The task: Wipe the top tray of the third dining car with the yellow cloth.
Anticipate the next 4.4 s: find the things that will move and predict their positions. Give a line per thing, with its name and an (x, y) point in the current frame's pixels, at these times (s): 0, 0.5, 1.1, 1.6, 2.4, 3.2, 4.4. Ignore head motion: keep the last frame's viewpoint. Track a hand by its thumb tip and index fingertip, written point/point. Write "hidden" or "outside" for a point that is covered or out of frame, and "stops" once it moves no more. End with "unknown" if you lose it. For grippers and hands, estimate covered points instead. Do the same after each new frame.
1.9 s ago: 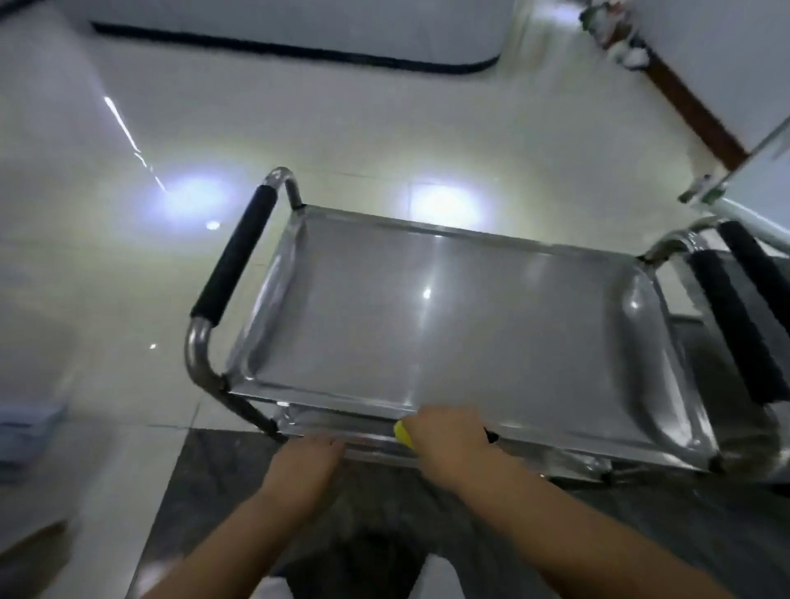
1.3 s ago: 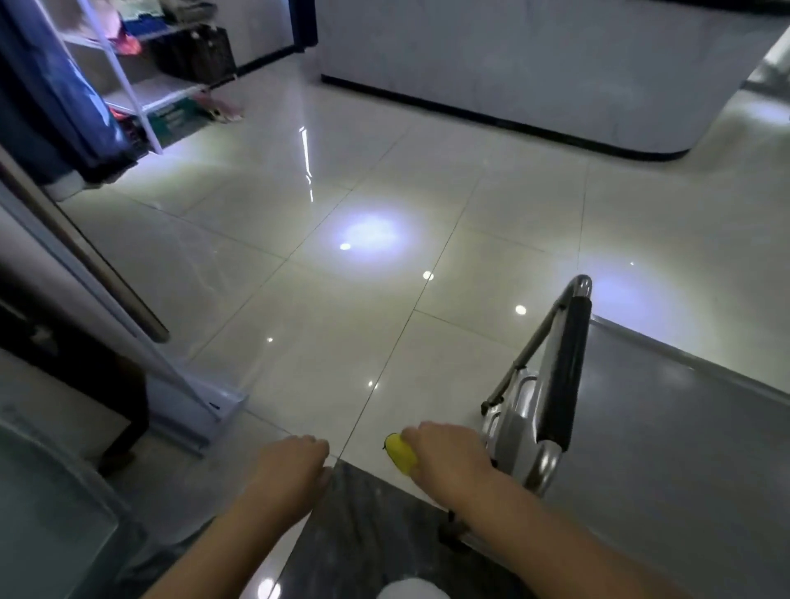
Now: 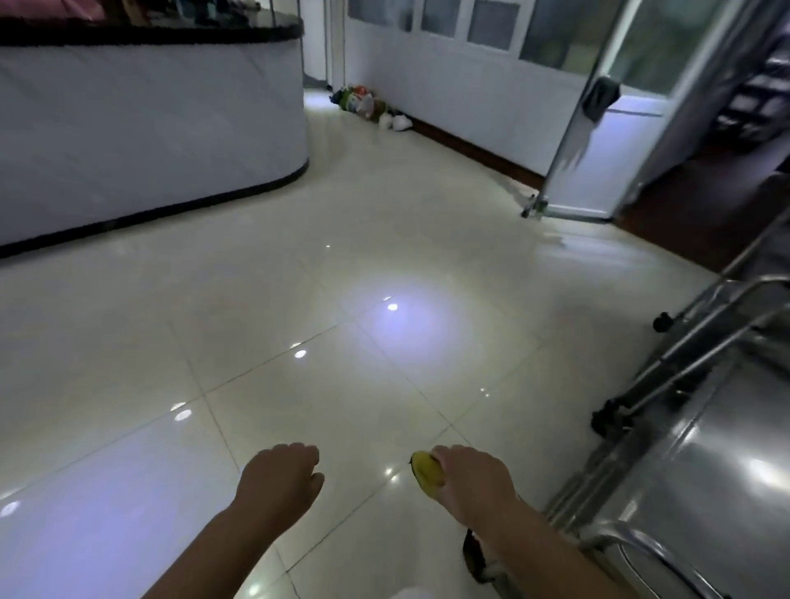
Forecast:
yellow cloth with black trim: (428, 473) (497, 350) (566, 305) (621, 322) (649, 356) (631, 428) (634, 431)
left hand: (323, 467)/(314, 460) (424, 325)/(421, 315) (508, 270)/(512, 259) (614, 282)/(615, 287) (647, 327)/(657, 325) (618, 400)/(616, 402) (616, 411)/(617, 415)
right hand: (415, 463)/(433, 459) (496, 342)/(503, 348) (560, 303)/(571, 307) (628, 314)/(627, 329) (652, 354)/(650, 362) (608, 415)/(622, 423) (631, 421)/(641, 435)

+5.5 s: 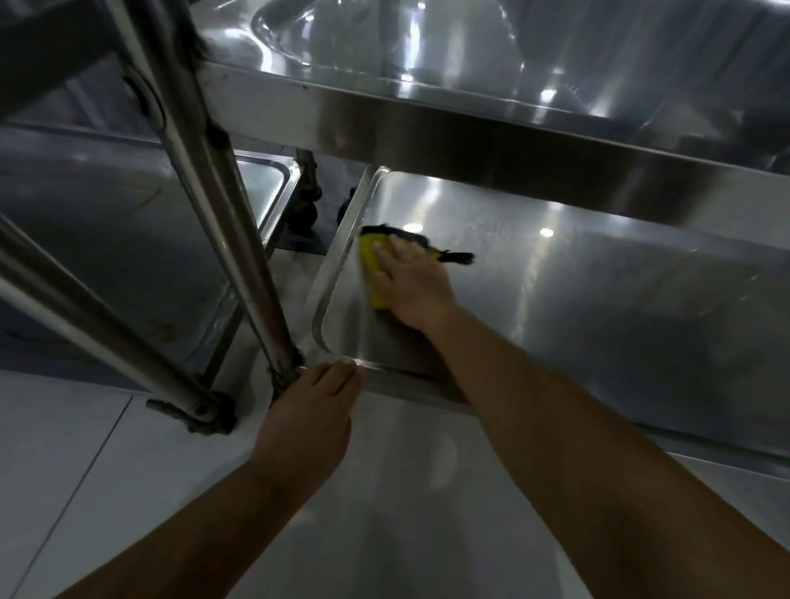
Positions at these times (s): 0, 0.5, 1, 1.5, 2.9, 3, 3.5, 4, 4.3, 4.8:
yellow cloth with black trim: (388, 262) (433, 293) (349, 220) (321, 293) (646, 308) (634, 309) (550, 346) (689, 352) (522, 376) (767, 400)
left hand: (333, 431)/(352, 383) (351, 407)/(360, 380) (345, 402)/(364, 376) (343, 408)/(356, 381) (371, 422)/(382, 382) (417, 436)/(436, 388) (463, 443)/(459, 402) (471, 447)/(467, 410) (464, 455)/(474, 405) (453, 456)/(472, 404)
right hand: (376, 266)/(375, 239) (423, 304)/(418, 276) (331, 222)/(329, 208) (311, 311)/(294, 278) (624, 314)/(621, 300) (617, 318)/(624, 291) (548, 361)/(534, 319) (669, 364)/(677, 334) (517, 406)/(497, 369) (746, 421)/(746, 384)

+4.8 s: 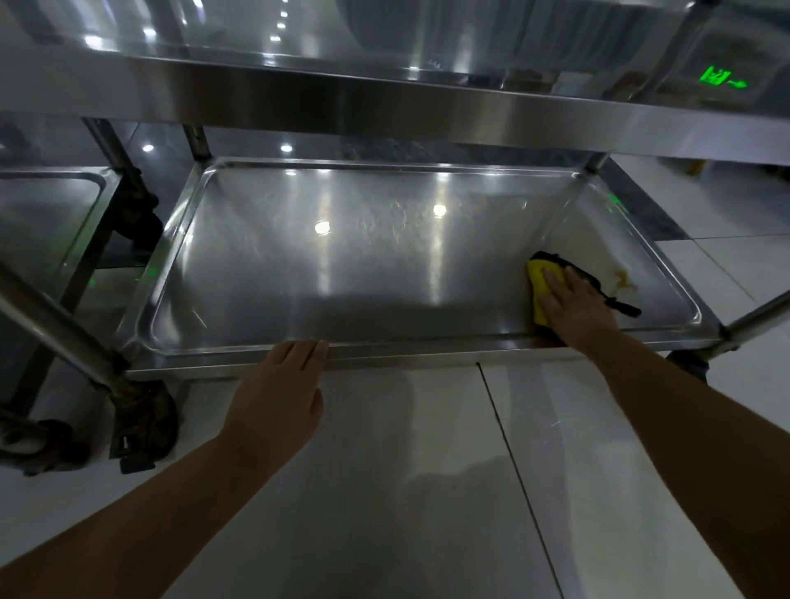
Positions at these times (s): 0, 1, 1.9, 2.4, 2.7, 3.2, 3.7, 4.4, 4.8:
yellow cloth with black trim: (553, 289) (621, 331) (672, 305) (554, 270) (648, 266) (460, 237) (613, 233) (648, 296) (590, 241)
left hand: (307, 404)/(315, 352) (437, 371)/(441, 317) (497, 359)/(476, 297) (493, 357)/(469, 297) (492, 356)/(468, 297) (496, 353)/(472, 294) (492, 357)/(467, 297) stops
right hand: (543, 309)/(541, 282) (619, 374)/(625, 325) (667, 306)/(662, 305) (550, 282)/(543, 266) (637, 297)/(643, 258) (459, 248)/(452, 222) (604, 243)/(606, 225) (646, 327)/(642, 305) (581, 249)/(579, 236)

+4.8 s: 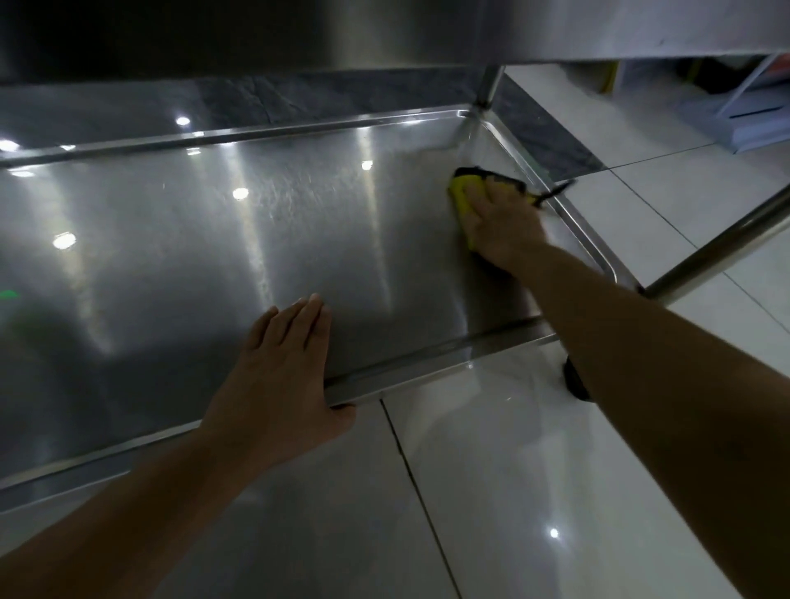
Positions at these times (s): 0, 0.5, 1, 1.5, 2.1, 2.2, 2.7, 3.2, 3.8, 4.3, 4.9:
yellow cloth with black trim: (479, 204) (456, 215) (416, 257) (566, 249) (406, 358) (429, 351) (579, 302) (322, 380) outside (300, 382) (186, 326)
left hand: (346, 409)/(312, 324) (349, 410)/(316, 317) (349, 410)/(310, 324) (351, 413)/(312, 323) (354, 413)/(310, 324) (355, 413)/(314, 321) (354, 415)/(312, 322) (58, 577)/(69, 435) outside outside (72, 511)/(59, 437)
right hand: (467, 219)/(467, 198) (458, 238)/(446, 212) (404, 271)/(406, 233) (560, 292)/(553, 235) (408, 400)/(393, 336) (443, 403)/(424, 339) (574, 355)/(582, 284) (339, 448)/(321, 365) outside (300, 433)/(299, 336) (165, 357)/(190, 285)

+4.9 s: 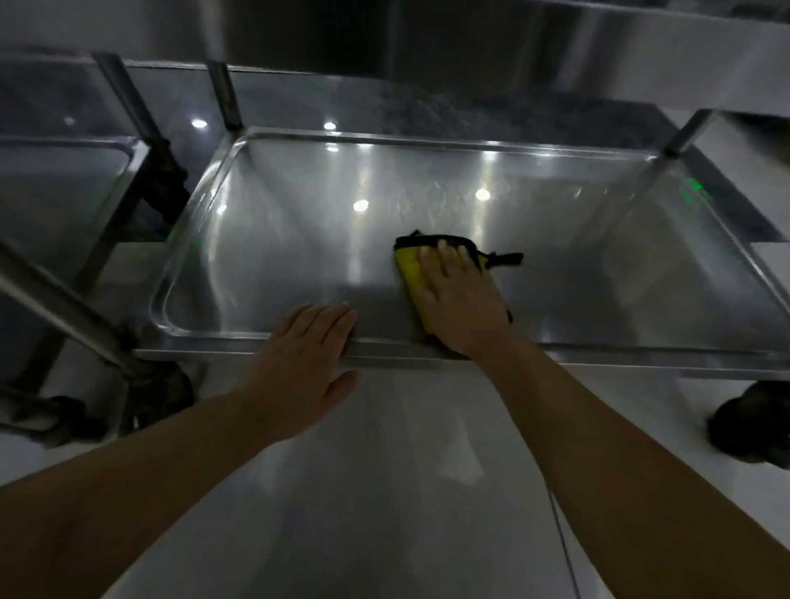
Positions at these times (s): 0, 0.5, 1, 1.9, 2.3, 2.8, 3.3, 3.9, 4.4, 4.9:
yellow cloth with black trim: (430, 274) (508, 248) (648, 266) (247, 211) (143, 248) (407, 195) (181, 240) (423, 234) (187, 286) (412, 299)
left hand: (351, 371)/(336, 325) (387, 350)/(359, 307) (451, 300)/(433, 249) (222, 297)/(221, 245) (146, 332)/(162, 286) (177, 361)/(169, 347) (147, 386)/(151, 377) (148, 392)/(155, 378) (134, 386)/(171, 358) (129, 420)/(166, 364)
right hand: (427, 288)/(427, 248) (499, 251)/(507, 226) (632, 274)/(650, 258) (244, 229)/(247, 194) (133, 282)/(129, 243) (378, 199)/(417, 186) (169, 253)/(167, 215) (404, 242)/(430, 224) (181, 303)/(182, 260) (376, 306)/(425, 274)

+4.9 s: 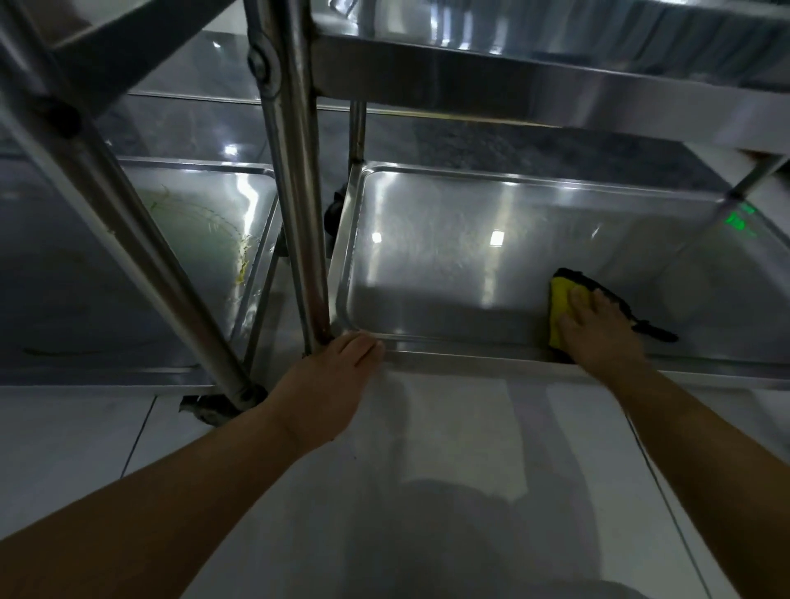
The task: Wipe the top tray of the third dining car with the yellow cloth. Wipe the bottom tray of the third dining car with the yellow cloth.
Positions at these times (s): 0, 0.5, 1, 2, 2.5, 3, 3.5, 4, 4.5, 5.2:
yellow cloth with black trim: (574, 309) (371, 333) (667, 358) outside hidden hidden hidden hidden hidden hidden
left hand: (341, 401)/(369, 355) (338, 391)/(341, 381) (548, 359)/(543, 356) outside unknown
right hand: (560, 312)/(570, 289) (388, 375)/(370, 324) (670, 409)/(671, 345) outside unknown

